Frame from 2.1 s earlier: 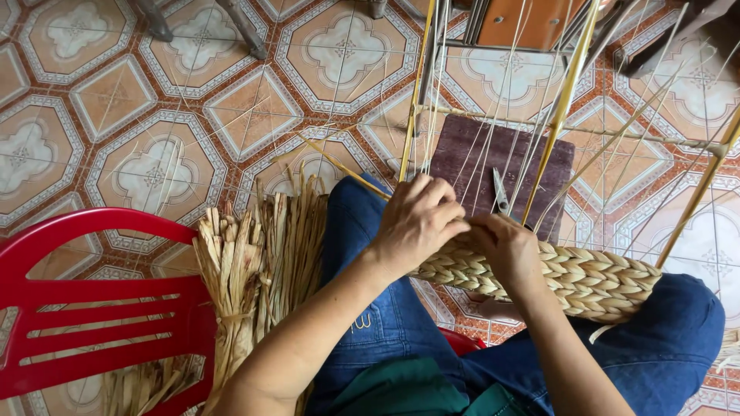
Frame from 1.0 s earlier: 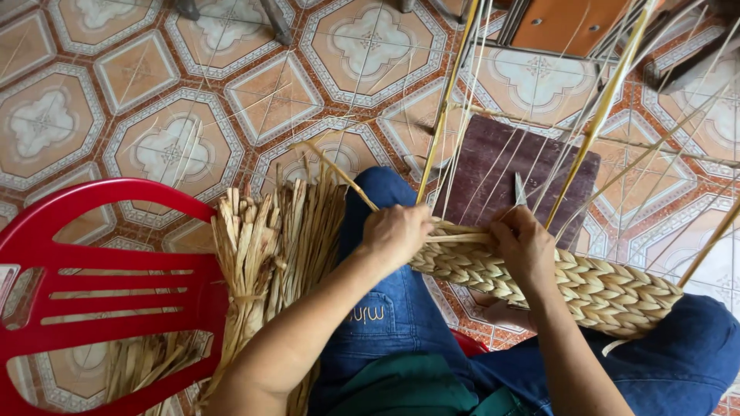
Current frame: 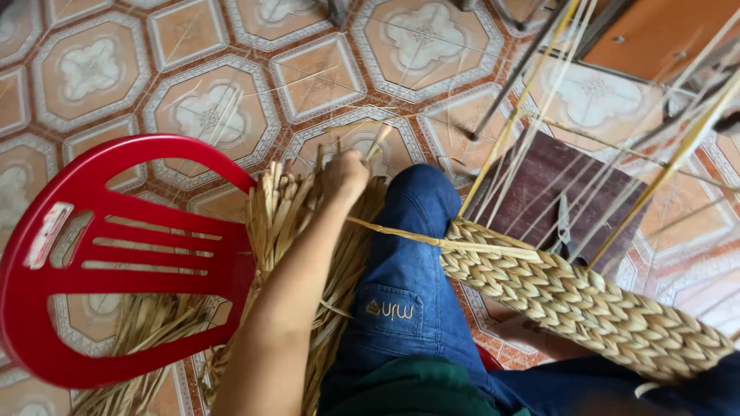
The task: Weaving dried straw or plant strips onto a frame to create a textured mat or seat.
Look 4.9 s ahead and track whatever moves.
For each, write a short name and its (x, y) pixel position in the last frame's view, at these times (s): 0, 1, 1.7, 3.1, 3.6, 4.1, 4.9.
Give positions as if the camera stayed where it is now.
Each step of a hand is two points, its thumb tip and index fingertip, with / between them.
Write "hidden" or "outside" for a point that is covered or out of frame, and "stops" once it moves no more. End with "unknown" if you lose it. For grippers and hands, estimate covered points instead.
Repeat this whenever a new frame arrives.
woven straw panel on a wire frame: (578, 300) (600, 316) (595, 312) (602, 309) (596, 309) (597, 313) (590, 306)
flat golden straw strip: (416, 237) (392, 235) (389, 233) (509, 207) (539, 145) (426, 179) (431, 160)
thin tapered straw strip: (372, 150) (425, 228) (422, 219) (381, 200) (410, 212) (405, 209) (461, 160)
left hand: (361, 160)/(364, 170) (520, 251)/(525, 241) (534, 253)/(531, 243) (523, 201)/(503, 198) (524, 192)/(531, 205) (493, 245)/(486, 226) (526, 208)/(518, 217)
right hand: (603, 311)/(574, 326) (556, 257)/(552, 252) (551, 274)/(552, 268) (521, 241)/(526, 233) (530, 235)/(529, 234) (534, 233)/(537, 230) (522, 230)/(527, 232)

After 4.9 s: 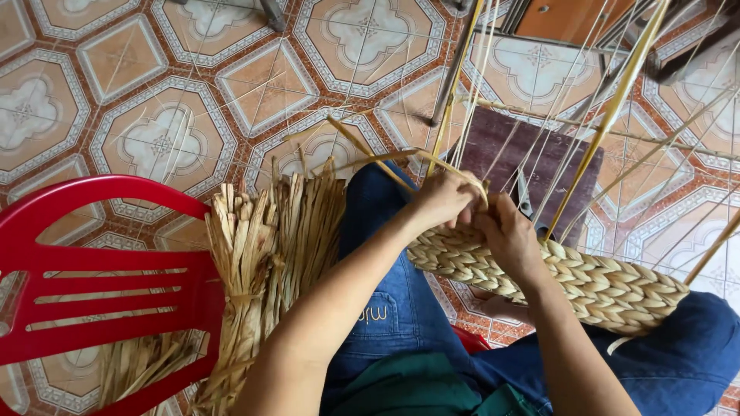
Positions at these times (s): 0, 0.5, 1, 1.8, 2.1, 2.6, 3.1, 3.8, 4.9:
flat golden straw strip: (376, 161) (376, 161) (359, 217) (441, 117) (366, 162) (350, 194) (342, 198) (301, 154) (393, 215)
thin tapered straw strip: (410, 154) (380, 161) (309, 223) (315, 207) (315, 207) (308, 222) (298, 212) (358, 150) (387, 124)
left hand: (480, 191)/(474, 201) (472, 206)/(475, 176) (435, 239)/(437, 212) (452, 198)/(454, 198) (452, 189)/(463, 188) (427, 216)/(428, 202) (434, 208)/(430, 203) (393, 171)/(423, 165) (401, 201)/(391, 194)
right hand: (481, 213)/(485, 214) (475, 216)/(474, 219) (473, 210)/(474, 205) (466, 210)/(469, 206) (461, 207)/(458, 207) (458, 204)/(462, 201) (441, 212)/(441, 200) (444, 204)/(442, 197) (414, 211)/(415, 203)

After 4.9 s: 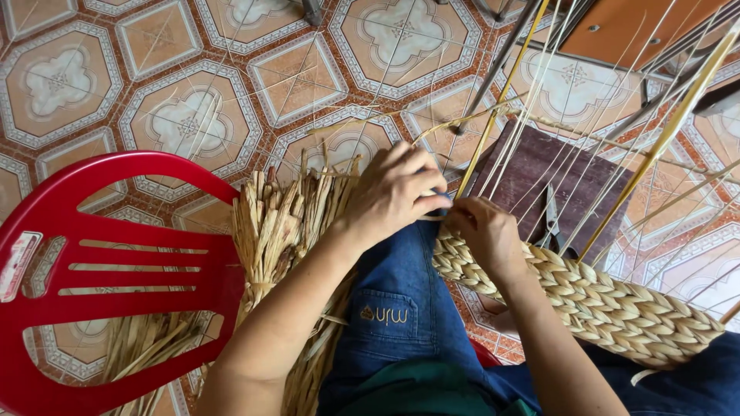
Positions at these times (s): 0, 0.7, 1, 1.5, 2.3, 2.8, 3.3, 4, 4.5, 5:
flat golden straw strip: (434, 217) (504, 130) (408, 151) (389, 194) (510, 162) (521, 175) (508, 156) (464, 264) (459, 234) (459, 235)
thin tapered straw strip: (445, 125) (469, 118) (422, 218) (425, 215) (361, 193) (368, 175) (469, 174) (546, 237) stops
left hand: (444, 204)/(434, 196) (470, 179)/(463, 168) (413, 178)/(419, 182) (417, 208)/(407, 188) (435, 199)/(442, 188) (443, 214)/(451, 195) (449, 209)/(447, 203) (448, 214)/(447, 211) (354, 182)/(361, 182) (352, 178)/(350, 181)
right hand: (451, 216)/(452, 208) (462, 197)/(462, 198) (472, 195)/(463, 194) (428, 203)/(427, 195) (471, 199)/(465, 193) (463, 202)/(459, 204) (468, 205)/(461, 203) (583, 285)/(551, 285) (473, 268)/(473, 242) (474, 269)/(476, 245)

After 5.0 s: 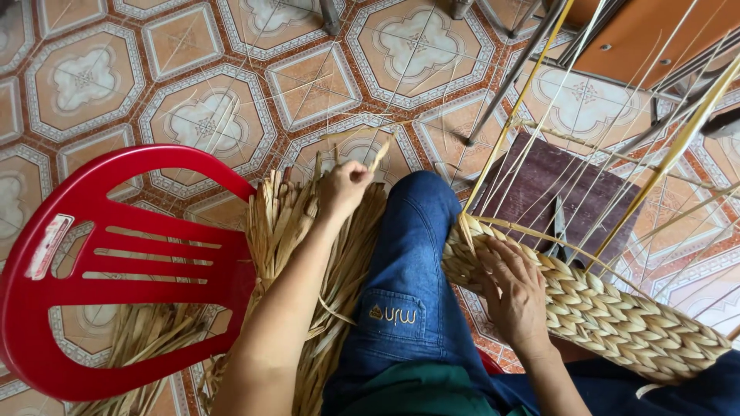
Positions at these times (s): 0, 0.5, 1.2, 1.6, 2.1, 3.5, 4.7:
flat golden straw strip: (469, 238) (486, 280) (486, 280) (486, 280) (486, 280) (477, 252) (540, 182)
thin tapered straw strip: (561, 242) (561, 242) (561, 242) (561, 242) (561, 242) (570, 245) (574, 224)
long tan straw strip: (375, 163) (569, 226) (606, 286) (597, 302) (592, 288) (564, 288) (495, 235)
left hand: (365, 179)/(363, 182) (484, 233)/(488, 234) (491, 219)/(494, 213) (457, 189)/(463, 175) (460, 201)/(461, 203) (479, 214)/(480, 213) (481, 210)/(483, 207)
right hand: (482, 272)/(486, 249) (629, 235)/(619, 233) (520, 245)/(528, 235) (509, 233)/(516, 238) (500, 223)/(510, 227) (471, 259)/(482, 246) (501, 229)/(495, 223)

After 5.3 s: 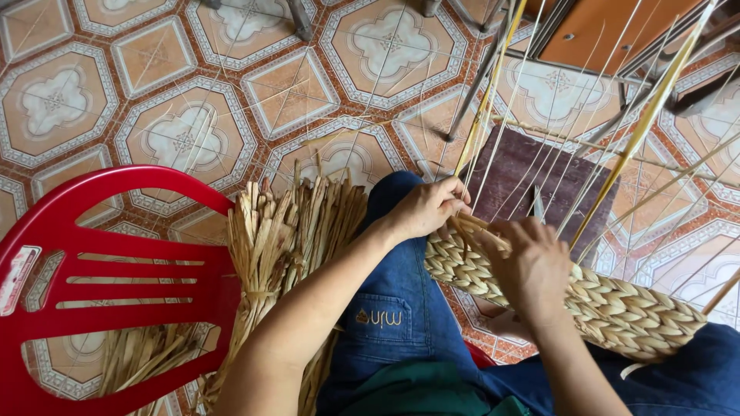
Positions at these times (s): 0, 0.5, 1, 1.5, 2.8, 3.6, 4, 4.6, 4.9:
flat golden straw strip: (480, 231) (465, 222) hidden hidden hidden hidden hidden hidden hidden
long tan straw strip: (491, 239) (549, 272) (549, 216) (566, 203) (559, 293) (493, 234) (503, 315) (499, 312) (504, 319)
left hand: (462, 202)/(464, 202) (461, 201)/(466, 206) (469, 211)/(458, 212) (466, 211)/(469, 205) (483, 208)/(478, 199) (480, 224)/(479, 216) (485, 215)/(488, 219) (495, 222)/(500, 227) (485, 216)/(482, 202)
right hand: (478, 239)/(498, 227) (469, 237)/(477, 226) (482, 233)/(479, 221) (509, 210)/(504, 203) (473, 255)/(495, 238) (499, 227)/(498, 209) (501, 237)/(505, 224) (513, 251)/(528, 251) (486, 269)/(516, 256)

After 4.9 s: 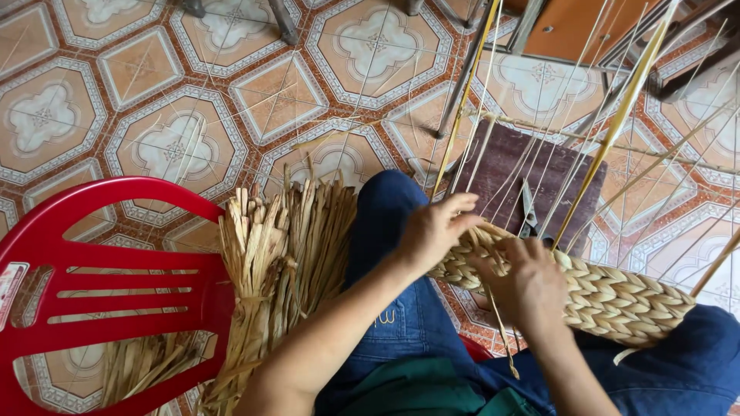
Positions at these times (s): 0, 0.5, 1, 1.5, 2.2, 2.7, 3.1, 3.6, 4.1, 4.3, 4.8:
long tan straw strip: (497, 312) (516, 230) (561, 192) (537, 307) (507, 235) (512, 224) (525, 303) stops
pale dried straw strip: hidden hidden hidden hidden hidden hidden hidden hidden hidden (323, 195) (313, 147)
left hand: (474, 211)/(471, 197) (495, 235)/(489, 231) (485, 218)/(486, 213) (501, 233)/(503, 229) (490, 209)/(486, 196) (500, 225)/(501, 220) (505, 225)/(511, 226) (412, 194)/(417, 186) (307, 206)/(301, 206) (315, 203)/(314, 204) (313, 156)/(318, 154)
right hand: (478, 263)/(507, 249) (527, 226)/(531, 213) (543, 213)/(538, 214) (508, 251)/(531, 225) (496, 296)/(494, 245) (520, 220)/(518, 211) (528, 237)/(539, 228) (532, 249)/(539, 246) (529, 249)/(536, 248) (531, 250)/(538, 249) (545, 242)/(547, 234)

